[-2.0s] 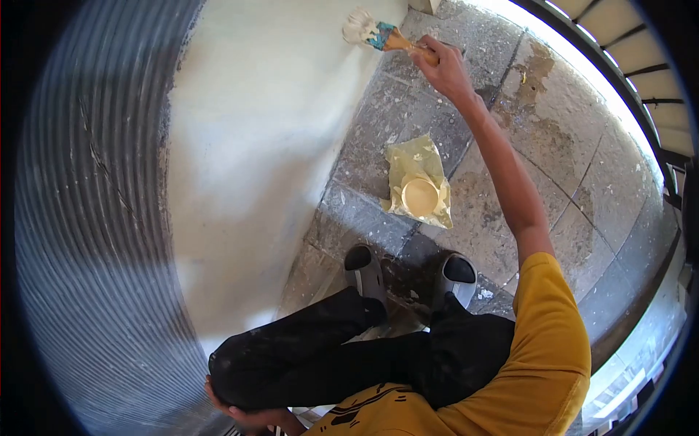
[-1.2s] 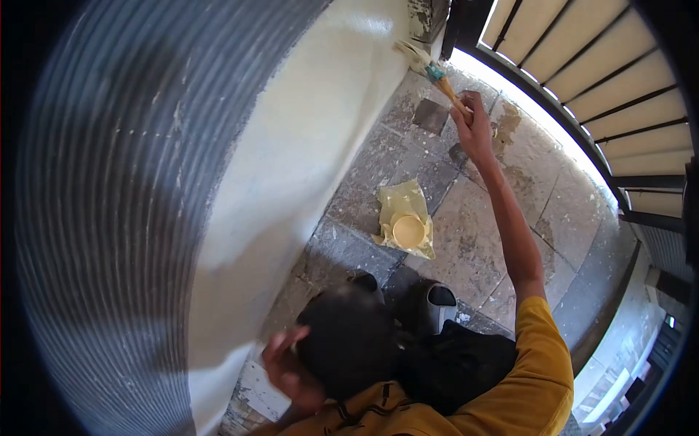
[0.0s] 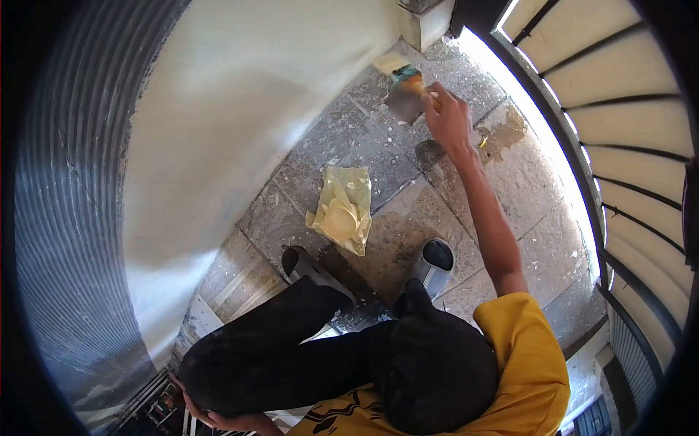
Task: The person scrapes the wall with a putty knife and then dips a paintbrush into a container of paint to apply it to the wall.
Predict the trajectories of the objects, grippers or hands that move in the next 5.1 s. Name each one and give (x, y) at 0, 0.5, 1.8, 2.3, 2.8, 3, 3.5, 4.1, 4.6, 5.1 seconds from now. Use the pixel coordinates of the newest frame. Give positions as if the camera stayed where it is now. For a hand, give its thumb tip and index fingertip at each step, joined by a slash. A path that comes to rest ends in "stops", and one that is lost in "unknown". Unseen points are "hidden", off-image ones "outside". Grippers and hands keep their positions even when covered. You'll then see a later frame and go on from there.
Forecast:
wooden-handled paintbrush with blue band: (410, 80) (399, 42) (388, 67) (378, 75) (384, 77) (407, 76) (364, 87) (420, 82) (404, 64) (373, 92)
left hand: (206, 414)/(184, 390) (204, 418)/(183, 394) (200, 414)/(180, 394) (199, 415)/(180, 394) (196, 412)/(178, 392) stops
right hand: (426, 96)/(427, 90) (416, 64)/(417, 56) (409, 90)/(411, 82) (394, 89)/(397, 80) (403, 89)/(405, 79) (423, 95)/(428, 87) (381, 103)/(384, 94) (428, 110)/(437, 98) (413, 91)/(420, 80) (392, 115)/(397, 108)

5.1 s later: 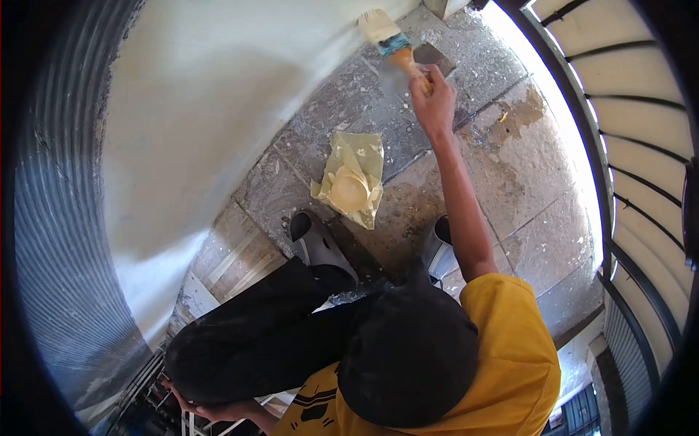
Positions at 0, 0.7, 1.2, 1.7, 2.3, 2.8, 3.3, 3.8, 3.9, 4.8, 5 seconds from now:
wooden-handled paintbrush with blue band: (398, 51) (396, 61) (378, 70) (329, 34) (377, 68) (351, 49) (306, 37) (350, 86) (349, 87) (317, 113) (224, 103)
left hand: (194, 410)/(171, 385) (194, 412)/(171, 384) (194, 414)/(172, 385) (163, 410)/(161, 383) (282, 397)/(239, 337) (266, 321)/(248, 263) (227, 228)/(220, 194) (228, 220)/(226, 190) (227, 222)/(225, 192) (229, 229)/(228, 199) (232, 229)/(233, 198)
right hand: (418, 78)/(422, 71) (416, 78)/(422, 71) (399, 87)/(404, 78) (366, 71)/(370, 52) (404, 98)/(408, 83) (375, 74)/(377, 63) (349, 87)/(355, 65) (373, 104)/(377, 91) (374, 112)/(378, 97) (349, 143)/(351, 127) (269, 148)/(270, 123)

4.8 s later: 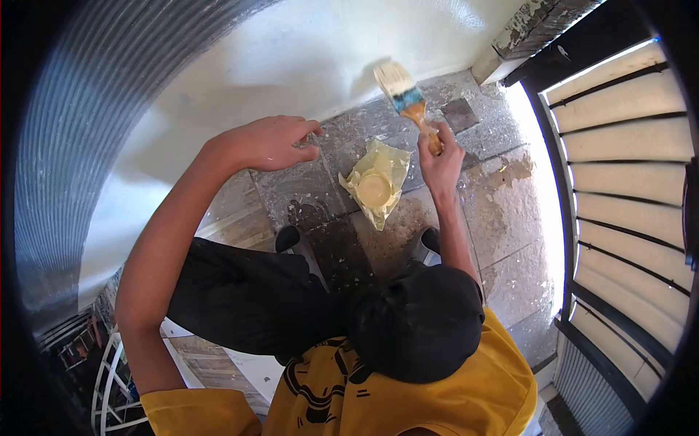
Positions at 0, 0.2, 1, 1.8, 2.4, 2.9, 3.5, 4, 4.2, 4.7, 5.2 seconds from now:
wooden-handled paintbrush with blue band: (411, 106) (401, 56) (377, 114) (360, 91) (400, 55) (391, 102) (445, 43) (416, 103) (440, 63) (421, 101) (386, 66)
left hand: (316, 153)/(314, 133) (317, 155)/(318, 134) (308, 148)/(310, 133) (299, 151)/(305, 135) (295, 151)/(304, 136) (291, 154)/(299, 138) (293, 152)/(302, 137) (295, 153)/(303, 135) (296, 151)/(304, 135) (300, 148)/(308, 134) (359, 180)/(357, 175)
right hand: (425, 134)/(429, 125) (414, 99)/(422, 86) (391, 128)/(395, 119) (372, 117)/(376, 112) (420, 92)/(426, 82) (402, 117)/(407, 107) (451, 82)/(460, 77) (427, 116)/(434, 108) (452, 91)/(461, 87) (434, 111)/(440, 104) (402, 87)/(414, 77)

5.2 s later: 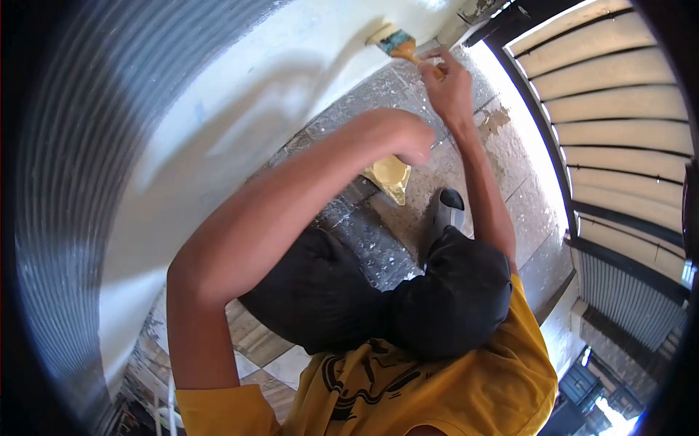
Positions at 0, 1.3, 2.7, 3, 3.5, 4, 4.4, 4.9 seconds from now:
wooden-handled paintbrush with blue band: (402, 48) (402, 39) (350, 85) (368, 115) (424, 181) (397, 174) (408, 177) (418, 195)
left hand: (414, 156)/(402, 153) (279, 163)/(277, 163) (291, 148)/(290, 150) (288, 142)/(286, 143) (295, 154)/(294, 153) (324, 155)/(318, 153) (335, 163)/(331, 164) (323, 154)/(321, 156)
right hand: (423, 66)/(428, 56) (430, 73)/(430, 62) (367, 110)/(373, 106) (388, 135)/(393, 124) (444, 201)/(448, 188) (412, 188)/(414, 178) (424, 195)/(427, 188) (433, 213)/(433, 208)

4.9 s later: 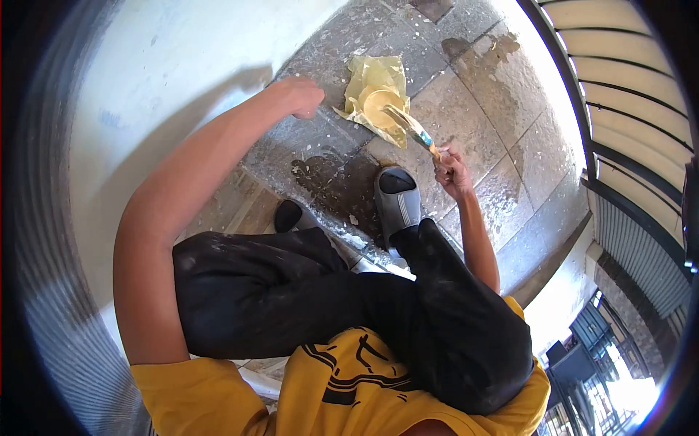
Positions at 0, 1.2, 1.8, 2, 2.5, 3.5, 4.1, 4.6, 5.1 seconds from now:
wooden-handled paintbrush with blue band: (422, 137) (320, 61) (319, 14) (294, 50) (290, 15) outside (340, 17) outside outside
left hand: (298, 105)/(297, 108) (254, 152)/(260, 147) (255, 157)/(259, 155) (256, 155)/(258, 153) (258, 157)/(260, 154) (257, 158)/(259, 156) (278, 147)/(279, 146) (281, 143)/(283, 142) (283, 142)/(284, 142)
right hand: (442, 158)/(441, 151) (350, 89)/(360, 72) (340, 63)/(352, 45) (322, 74)/(330, 64) (328, 41)/(338, 27) (338, 15)/(346, 10) (372, 36)/(378, 25) outside outside

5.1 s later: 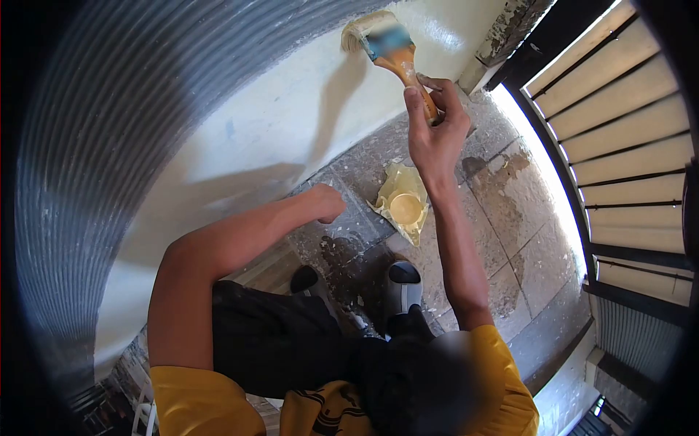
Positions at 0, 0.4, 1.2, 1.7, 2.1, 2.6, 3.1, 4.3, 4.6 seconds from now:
wooden-handled paintbrush with blue band: (395, 57) (424, 102) (380, 123) (384, 145) (365, 123) (391, 94) (376, 95) (370, 104) (357, 95)
left hand: (324, 213)/(325, 214) (325, 216)/(327, 216) (319, 218)/(320, 217) (325, 216)/(327, 215) (321, 217)/(322, 217) (313, 218)/(316, 218) stops
right hand: (413, 90)/(421, 87) (439, 137)/(446, 129) (394, 145)/(398, 141) (400, 156)/(402, 146) (383, 142)/(389, 135) (408, 133)/(417, 127) (396, 133)/(405, 127) (378, 137)/(388, 127) (370, 128)/(378, 119)

